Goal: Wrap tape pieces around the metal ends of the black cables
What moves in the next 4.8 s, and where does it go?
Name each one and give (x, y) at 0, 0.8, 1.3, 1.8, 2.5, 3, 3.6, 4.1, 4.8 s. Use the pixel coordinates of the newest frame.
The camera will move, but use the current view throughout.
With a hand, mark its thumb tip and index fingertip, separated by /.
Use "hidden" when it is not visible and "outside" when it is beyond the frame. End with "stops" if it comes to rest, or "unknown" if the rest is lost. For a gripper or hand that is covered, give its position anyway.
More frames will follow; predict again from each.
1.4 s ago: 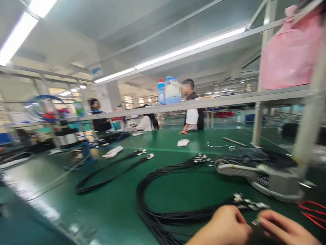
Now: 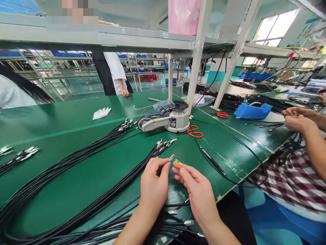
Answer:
black cable with metal ends: (170, 159) (173, 161) (173, 161) (173, 160) (172, 159) (173, 160) (173, 161) (174, 186) (182, 177)
piece of yellow tape: (177, 162) (175, 166) (175, 167) (174, 166) (173, 161) (173, 162) (172, 162) (175, 185) (185, 175)
left hand: (168, 163)/(170, 163) (169, 169)/(174, 170) (169, 169)/(175, 168) (169, 169)/(174, 162) (171, 167)/(171, 164) (171, 165)/(172, 167) (172, 166)/(173, 171) (175, 189)/(173, 198) (181, 180)/(181, 174)
right hand: (180, 170)/(175, 166) (179, 176)/(174, 168) (179, 175)/(174, 168) (178, 174)/(173, 168) (177, 164)/(176, 164) (176, 165)/(175, 167) (176, 164)/(174, 165) (174, 183)/(174, 184) (190, 175)/(189, 174)

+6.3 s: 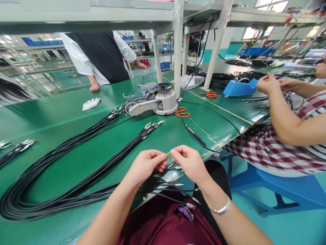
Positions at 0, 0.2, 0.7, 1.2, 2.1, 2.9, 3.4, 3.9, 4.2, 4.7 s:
black cable with metal ends: (168, 155) (169, 156) (170, 155) (172, 161) hidden hidden hidden hidden hidden hidden
black cable with metal ends: hidden hidden hidden hidden hidden (161, 140) (157, 143) (154, 144) (155, 141) (159, 140)
piece of yellow tape: (169, 154) (170, 154) (171, 155) (173, 160) hidden hidden hidden hidden hidden hidden
piece of yellow tape: hidden hidden hidden hidden hidden hidden hidden (171, 83) (170, 136) (162, 144)
left hand: (170, 156)/(167, 163) (170, 156)/(169, 164) (171, 158)/(170, 166) (169, 159)/(170, 166) (148, 158)/(150, 154) (160, 145)/(162, 151) (158, 144)/(161, 144) (155, 144)/(157, 142) (154, 141)/(158, 140) (157, 146)/(158, 147)
right hand: (172, 151)/(172, 155) (172, 153)/(171, 157) (173, 154)/(173, 156) (176, 161)/(177, 166) (175, 156)/(172, 157) (166, 137)/(166, 140) (175, 93)/(174, 97) (175, 73)/(174, 76) (173, 132)/(170, 134) (166, 153)/(162, 146)

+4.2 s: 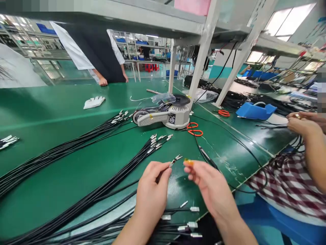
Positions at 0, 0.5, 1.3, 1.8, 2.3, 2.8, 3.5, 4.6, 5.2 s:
black cable with metal ends: (170, 165) (177, 167) (178, 167) (176, 168) (177, 167) (179, 168) (180, 167) (185, 181) (197, 194)
piece of yellow tape: (190, 163) (181, 175) (180, 175) (180, 173) (178, 170) (178, 170) (179, 170) (189, 178) (194, 190)
left hand: (170, 167)/(173, 164) (174, 175)/(175, 176) (174, 177)/(181, 172) (174, 173)/(175, 172) (178, 172)/(176, 177) (179, 173)/(178, 181) (179, 173)/(180, 185) (187, 183)/(183, 192) (197, 201)/(198, 200)
right hand: (195, 160)/(189, 160) (187, 189)/(182, 178) (186, 187)/(180, 175) (185, 179)/(179, 173) (183, 174)/(179, 173) (184, 172)/(179, 174) (184, 172)/(180, 175) (205, 171)/(193, 167) (201, 197)/(198, 192)

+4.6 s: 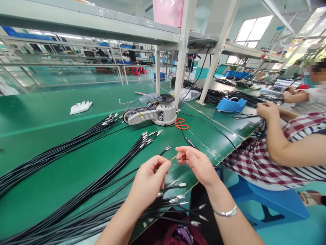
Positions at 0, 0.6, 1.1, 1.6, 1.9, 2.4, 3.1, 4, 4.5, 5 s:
black cable with metal ends: (171, 161) (180, 171) (174, 181) (183, 180) (186, 180) (188, 180) (187, 178) hidden hidden hidden
piece of yellow tape: (173, 159) (178, 168) (182, 176) (185, 178) (188, 179) (189, 179) hidden hidden hidden hidden
left hand: (172, 162)/(169, 170) (181, 175)/(183, 176) (165, 188)/(167, 184) (183, 183)/(186, 187) (186, 182)/(189, 187) (187, 182)/(189, 187) (183, 171)/(183, 177) (168, 152)/(168, 156) unknown
right hand: (185, 151)/(176, 151) (183, 172)/(182, 169) (187, 173)/(186, 174) (190, 176)/(188, 178) (192, 177)/(190, 179) (192, 178)/(191, 179) (193, 178)/(192, 182) (171, 144)/(171, 147) (176, 92)/(175, 95) (181, 95)/(178, 96)

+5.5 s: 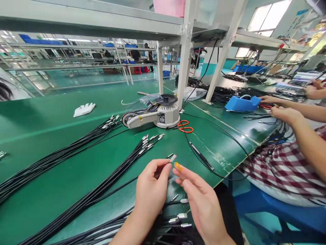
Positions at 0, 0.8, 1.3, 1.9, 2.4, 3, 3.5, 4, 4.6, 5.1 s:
black cable with metal ends: (172, 159) (175, 161) (174, 161) (175, 161) (175, 160) (173, 159) (174, 159) (175, 160) (175, 160) (176, 167)
left hand: (171, 165)/(171, 163) (171, 172)/(177, 170) (170, 171)/(176, 168) (169, 172)/(176, 170) (170, 172)/(176, 167) (170, 168)/(172, 162) (171, 169)/(172, 167) (172, 168)/(173, 170) (174, 165)/(173, 173) (175, 173)/(174, 185)
right hand: (184, 181)/(179, 170) (184, 183)/(179, 169) (183, 182)/(179, 169) (184, 183)/(179, 170) (183, 182)/(178, 169) (182, 179)/(177, 167) (182, 167)/(179, 164) (178, 166)/(176, 168) (177, 164)/(175, 165) (178, 169)/(177, 171)

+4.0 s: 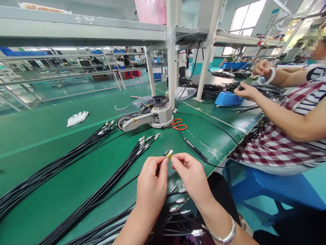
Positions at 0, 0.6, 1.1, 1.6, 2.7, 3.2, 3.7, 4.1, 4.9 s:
black cable with metal ends: (169, 154) (169, 154) (170, 159) (180, 172) (185, 172) (187, 171) (186, 176) (189, 176) hidden
piece of yellow tape: (170, 157) (168, 156) (169, 162) (179, 173) (187, 171) (188, 171) (188, 175) hidden hidden
left hand: (167, 161)/(168, 163) (168, 158)/(169, 165) (169, 164)/(169, 174) (178, 177)/(176, 187) (186, 174)/(184, 177) (189, 173)/(188, 176) (186, 177)/(188, 183) (188, 177)/(191, 187) (169, 154)/(171, 156)
right hand: (172, 158)/(171, 161) (171, 157)/(170, 159) (172, 161)/(172, 162) (183, 172)/(177, 168) (190, 168)/(190, 171) (192, 169)/(192, 173) (192, 174)/(190, 177) (193, 174)/(192, 178) (193, 160)/(188, 157)

